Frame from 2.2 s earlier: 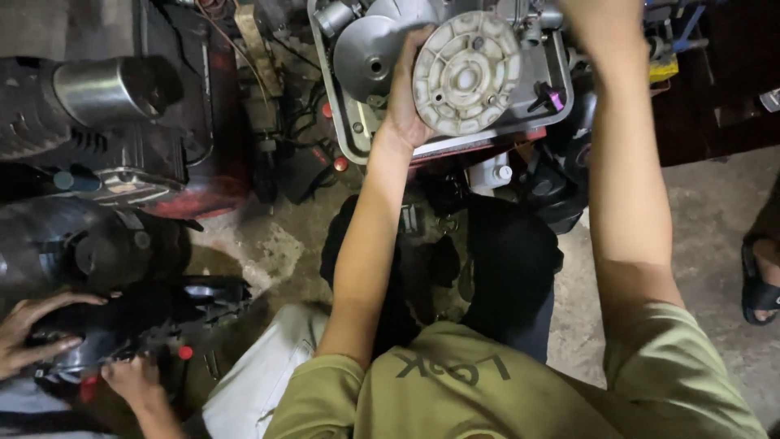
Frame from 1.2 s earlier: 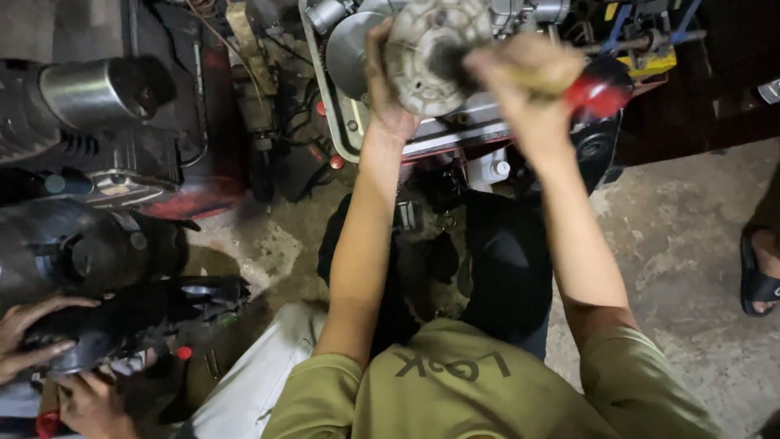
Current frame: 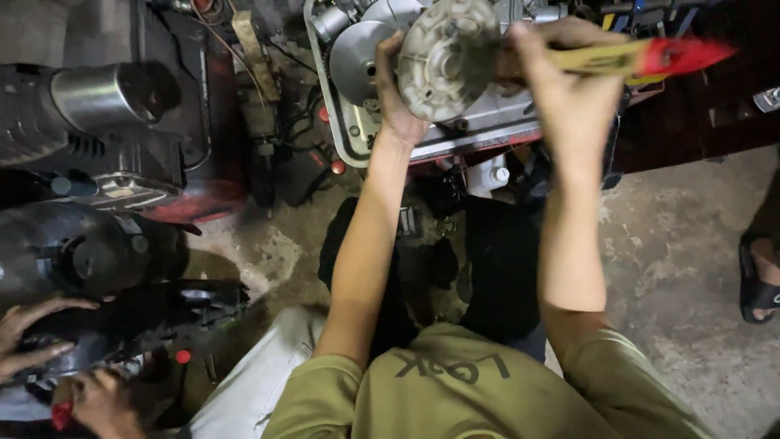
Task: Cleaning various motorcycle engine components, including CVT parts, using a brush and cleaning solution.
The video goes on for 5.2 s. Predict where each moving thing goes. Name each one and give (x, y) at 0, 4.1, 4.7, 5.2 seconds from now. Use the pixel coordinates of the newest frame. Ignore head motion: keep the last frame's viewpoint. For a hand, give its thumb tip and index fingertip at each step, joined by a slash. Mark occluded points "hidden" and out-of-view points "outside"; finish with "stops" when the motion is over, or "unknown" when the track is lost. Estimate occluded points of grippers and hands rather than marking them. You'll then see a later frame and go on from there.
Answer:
paintbrush with red-tipped yellow handle: (591, 59) hidden (531, 120) (587, 81)
round white finned cooling fan: (447, 60) (468, 82) (449, 67) (460, 71)
left hand: (389, 40)/(432, 28) (426, 33)/(473, 45) (405, 33)/(436, 33) (411, 33)/(463, 33)

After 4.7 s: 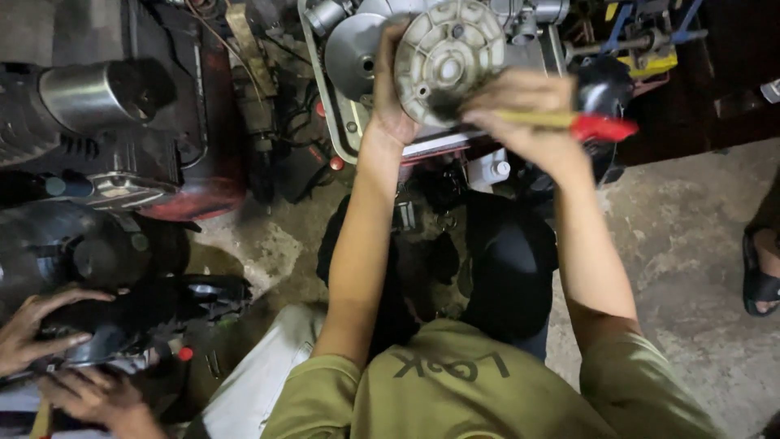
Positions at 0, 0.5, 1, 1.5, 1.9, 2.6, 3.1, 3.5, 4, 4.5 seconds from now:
paintbrush with red-tipped yellow handle: (534, 118) (592, 77) (659, 60) (536, 73) (560, 69) (592, 47) (586, 61) (582, 94) (543, 45) (502, 67)
round white finned cooling fan: (450, 63) (461, 68) (440, 63) (443, 61) (476, 50) (434, 58) (443, 64) (439, 62) (411, 59) (398, 55)
left hand: (404, 29)/(436, 29) (410, 30)/(464, 29) (387, 24)/(426, 24) (387, 29)/(443, 21) (402, 26)/(445, 27) (384, 32)/(429, 19) (406, 48)/(448, 30) (395, 49)/(435, 25) (380, 44)/(397, 40) (361, 41)/(381, 28)
right hand: (535, 44)/(577, 77) (545, 54)/(550, 57) (632, 21)/(630, 32) (499, 56)/(512, 76) (536, 35)/(555, 45) (616, 34)/(619, 4) (533, 35)/(563, 30) (596, 77)/(573, 53) (533, 40)/(611, 25) (486, 45)/(454, 59)

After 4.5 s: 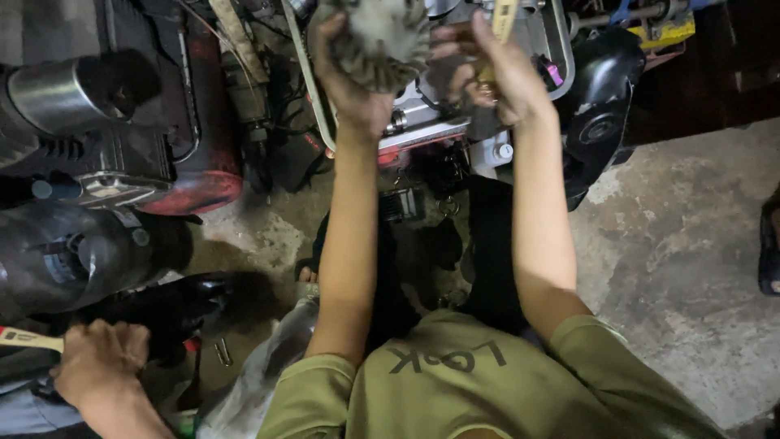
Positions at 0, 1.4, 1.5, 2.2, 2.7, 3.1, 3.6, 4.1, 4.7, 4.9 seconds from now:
paintbrush with red-tipped yellow handle: (496, 43) (549, 53) (566, 52) (615, 54) (609, 58) (616, 57) (621, 59) (613, 60) (508, 22) (486, 23)
round white finned cooling fan: (380, 34) (490, 44) (530, 33) (601, 31) (600, 37) (598, 39) (601, 39) (588, 46) (448, 37) (435, 41)
left hand: (338, 20)/(360, 5) (432, 33)/(445, 23) (449, 73)/(458, 29) (471, 83)/(480, 103) (425, 93)/(445, 86) (415, 93)/(439, 99) (424, 76)/(452, 65) (327, 120)/(332, 109) (329, 124)/(343, 116) (336, 125)/(344, 115)
right hand: (476, 19)/(443, 36) (520, 44)/(525, 42) (547, 22)/(549, 37) (614, 13)/(607, 18) (613, 14)/(611, 27) (619, 10)/(613, 25) (631, 9)/(614, 14) (618, 14)/(601, 17) (490, 10)/(498, 5) (468, 19)/(472, 11)

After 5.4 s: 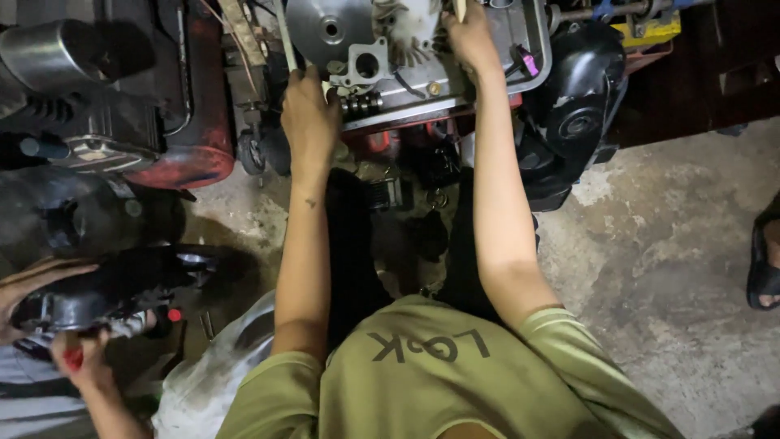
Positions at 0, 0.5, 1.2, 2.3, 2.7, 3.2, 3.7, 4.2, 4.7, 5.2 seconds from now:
paintbrush with red-tipped yellow handle: (461, 12) (540, 13) (672, 28) (494, 29) (485, 40) (493, 34) (537, 27) (521, 34) (504, 28) (548, 24)
round white finned cooling fan: (412, 24) (411, 1) stops
purple cam chain tensioner: (528, 62) hidden hidden (404, 32) (397, 38) (408, 41) (415, 48) (414, 54) (402, 36) (415, 40)
left hand: (328, 94)/(319, 74) (434, 84)/(453, 41) (530, 61)/(525, 55) outside (378, 6)/(409, 10) (393, 25)/(408, 16) (392, 20)/(425, 35) (396, 18)/(426, 28) (381, 14)/(416, 22) (396, 31)/(409, 16)
right hand: (447, 12)/outside outside (663, 2)/outside (435, 7)/outside (439, 12)/(446, 9) (437, 19)/(442, 12) (467, 15)/(473, 8) (455, 26)/(461, 19) (444, 29)/(446, 20) (478, 7)/(481, 1)

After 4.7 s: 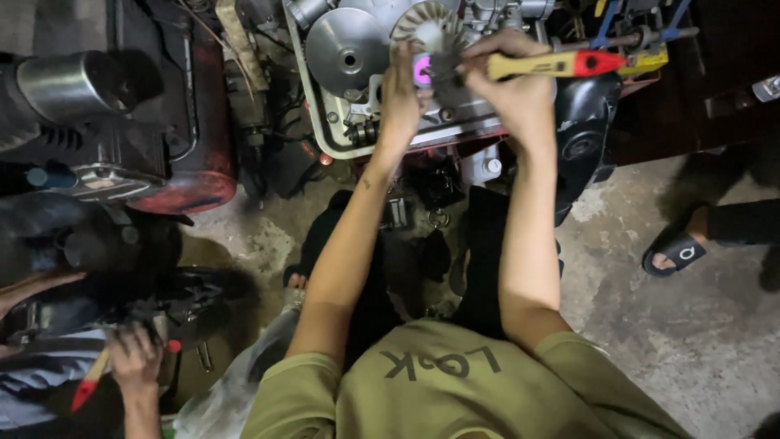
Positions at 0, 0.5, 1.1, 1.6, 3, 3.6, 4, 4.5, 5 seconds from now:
paintbrush with red-tipped yellow handle: (524, 66) (566, 63) (576, 68) (694, 103) (664, 144) (735, 119) (695, 103) (705, 123) (647, 137)
purple cam chain tensioner: (423, 71) (431, 73) (442, 69) (497, 72) (500, 90) (482, 72) (482, 58) (493, 50) (494, 71)
left hand: (402, 50)/(432, 57) (411, 64)/(422, 51) (425, 67)/(427, 41) (488, 91)/(487, 41) (490, 57)/(494, 68) (476, 32)/(472, 45) (504, 63)/(475, 7) (493, 48)/(482, 7) (490, 79)/(495, 13)
right hand: (466, 65)/(469, 58) (499, 47)/(503, 42) (513, 57)/(520, 47) (604, 66)/(615, 58) (588, 92)/(597, 86) (644, 60)/(654, 53) (614, 44)/(620, 46) (602, 60)/(614, 60) (556, 73)/(566, 72)

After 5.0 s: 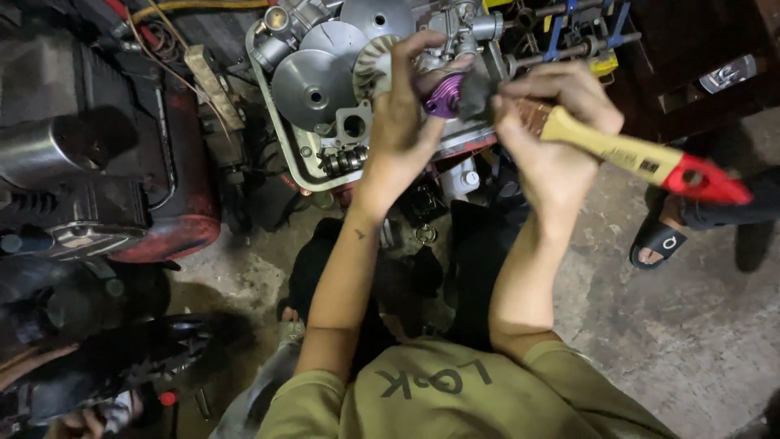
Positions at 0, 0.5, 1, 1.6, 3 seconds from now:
paintbrush with red-tipped yellow handle: (594, 143) (621, 123) (562, 133) (613, 60) (608, 75)
purple cam chain tensioner: (446, 95) (449, 125) (455, 164) (417, 119) hidden
left hand: (445, 102)/(438, 44) (451, 123)/(448, 80) (445, 162)/(466, 99) (417, 121)/(440, 95) (396, 120)/(403, 105)
right hand: (502, 92)/(512, 90) (520, 94)/(534, 86) (473, 151)/(483, 135) (535, 78)/(564, 69) (549, 73)/(565, 76)

